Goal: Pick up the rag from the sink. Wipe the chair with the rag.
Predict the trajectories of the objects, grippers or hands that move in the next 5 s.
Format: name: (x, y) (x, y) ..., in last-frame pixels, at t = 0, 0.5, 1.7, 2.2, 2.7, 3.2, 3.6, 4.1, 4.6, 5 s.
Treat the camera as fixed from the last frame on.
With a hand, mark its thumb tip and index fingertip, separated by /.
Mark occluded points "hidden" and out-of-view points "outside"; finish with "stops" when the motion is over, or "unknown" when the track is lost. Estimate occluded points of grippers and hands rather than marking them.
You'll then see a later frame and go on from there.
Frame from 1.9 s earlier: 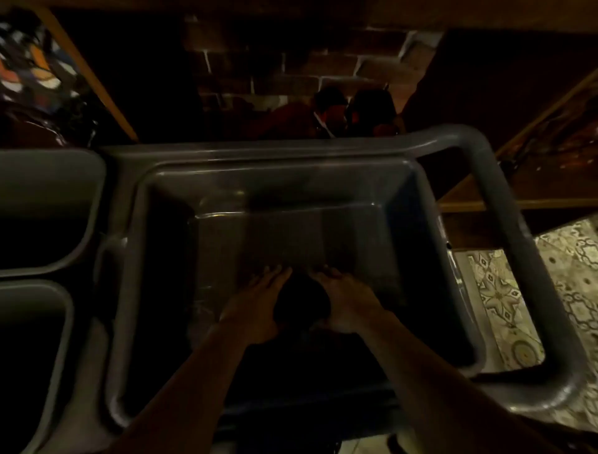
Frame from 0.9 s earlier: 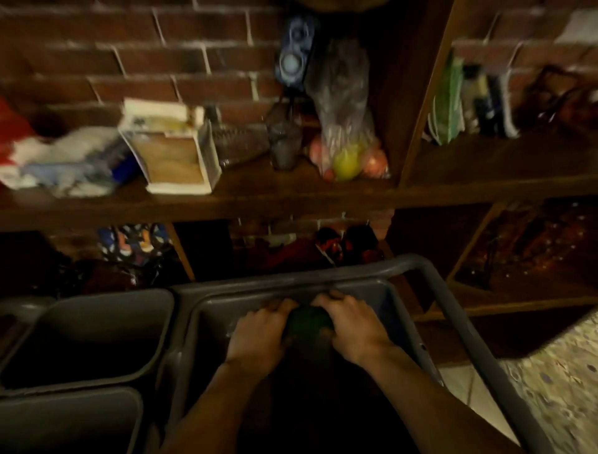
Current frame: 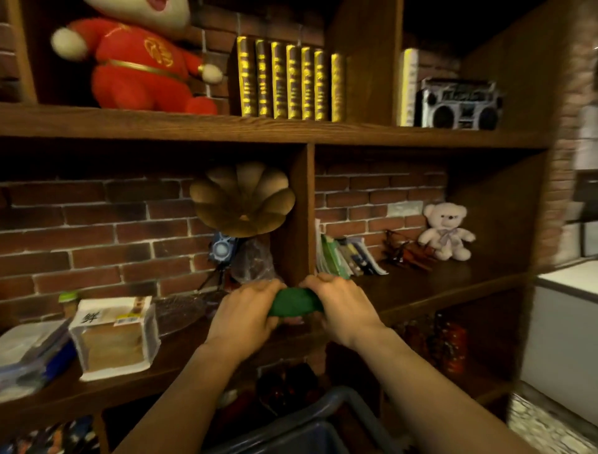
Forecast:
green rag: (295, 302) (532, 314) outside outside outside outside outside outside outside outside
left hand: (281, 318)/(287, 288) (512, 327)/(525, 294) outside outside outside outside outside outside outside outside
right hand: (313, 314)/(301, 286) (578, 331)/(548, 296) outside outside outside outside outside outside outside outside

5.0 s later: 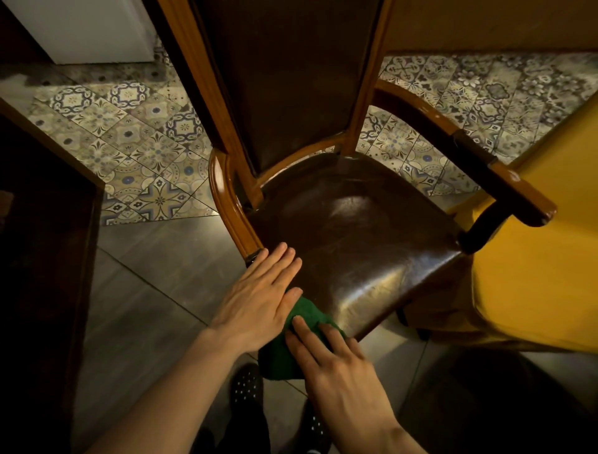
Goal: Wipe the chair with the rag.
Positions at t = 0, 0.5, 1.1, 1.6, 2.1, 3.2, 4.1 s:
green rag: (294, 340) (319, 380) (342, 388) (437, 105) (513, 6) (444, 105) (430, 112)
left hand: (298, 284)/(301, 254) (301, 284)/(301, 255) (365, 332)/(360, 300) (407, 136)/(471, 65) (467, 31)/outside (443, 91)/(439, 80) (422, 84)/(412, 71)
right hand: (311, 393)/(295, 345) (338, 431)/(321, 395) (367, 394)/(343, 344) (465, 150)/(463, 54) (520, 46)/outside (451, 120)/(447, 103) (443, 134)/(440, 111)

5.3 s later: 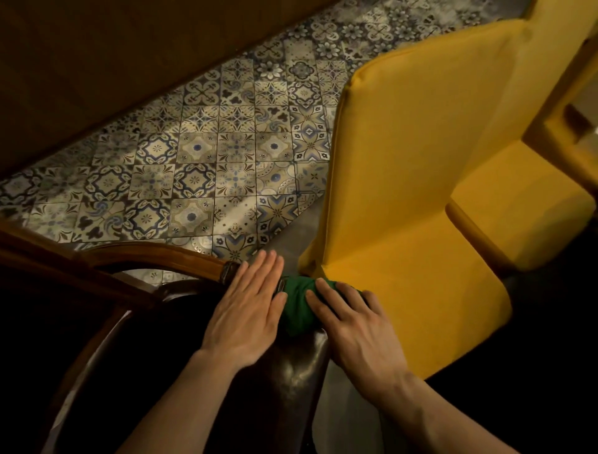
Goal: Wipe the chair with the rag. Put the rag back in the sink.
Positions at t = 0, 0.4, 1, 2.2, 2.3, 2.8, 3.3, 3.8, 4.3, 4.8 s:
green rag: (301, 304) (347, 319) (386, 318) hidden hidden hidden hidden hidden hidden hidden
left hand: (283, 290)/(278, 252) (282, 290)/(278, 252) (387, 334)/(376, 251) unknown
right hand: (328, 333)/(311, 291) (378, 344)/(368, 314) (398, 320)/(385, 298) unknown

